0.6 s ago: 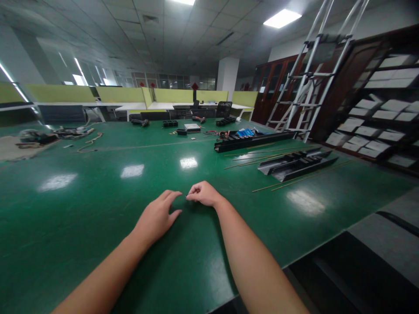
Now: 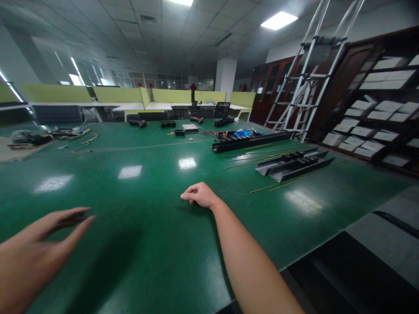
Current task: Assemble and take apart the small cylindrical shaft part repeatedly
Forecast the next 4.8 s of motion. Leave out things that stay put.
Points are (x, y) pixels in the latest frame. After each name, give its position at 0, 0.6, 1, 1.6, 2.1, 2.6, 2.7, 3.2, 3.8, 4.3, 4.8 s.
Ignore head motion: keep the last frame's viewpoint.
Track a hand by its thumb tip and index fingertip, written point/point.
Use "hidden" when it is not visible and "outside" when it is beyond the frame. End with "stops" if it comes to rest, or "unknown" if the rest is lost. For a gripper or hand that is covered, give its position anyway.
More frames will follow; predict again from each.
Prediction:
right hand: (181, 198)/(183, 199) (181, 198)/(183, 198) (181, 198)/(182, 198) (179, 200)/(181, 200) (180, 187)/(178, 190) (180, 198)/(178, 189) (181, 198)/(178, 191) (184, 198)/(180, 179) (183, 199)/(180, 176) (184, 197)/(179, 181) (182, 197)/(178, 191)

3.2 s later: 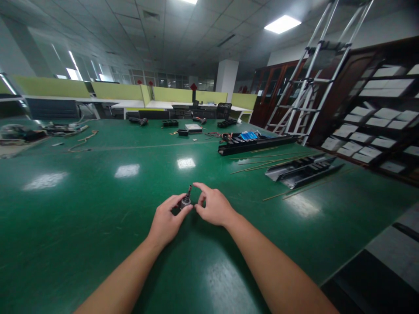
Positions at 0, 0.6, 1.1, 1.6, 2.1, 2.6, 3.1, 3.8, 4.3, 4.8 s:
right hand: (198, 207)/(193, 185) (197, 208)/(193, 182) (199, 206)/(193, 188) (197, 207)/(191, 199) (196, 207)/(191, 202) (195, 206)/(192, 202) (196, 206)/(193, 202) (197, 205)/(195, 201) stops

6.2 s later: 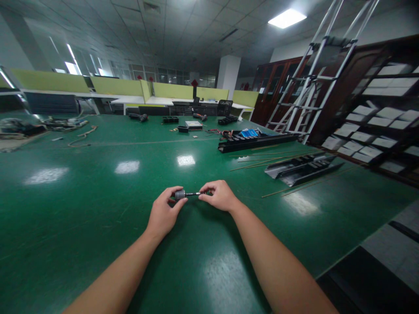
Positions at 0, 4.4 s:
left hand: (186, 198)/(184, 188) (125, 221)/(118, 210)
right hand: (200, 197)/(200, 195) (198, 209)/(198, 205)

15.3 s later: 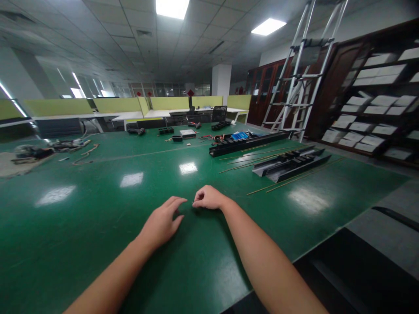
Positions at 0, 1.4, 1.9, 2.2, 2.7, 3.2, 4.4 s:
right hand: (194, 207)/(196, 206) (192, 205)/(191, 204) (192, 205)/(191, 204) (191, 206)/(191, 204) (190, 206)/(189, 203) (184, 208)/(184, 205) (182, 204)/(182, 201)

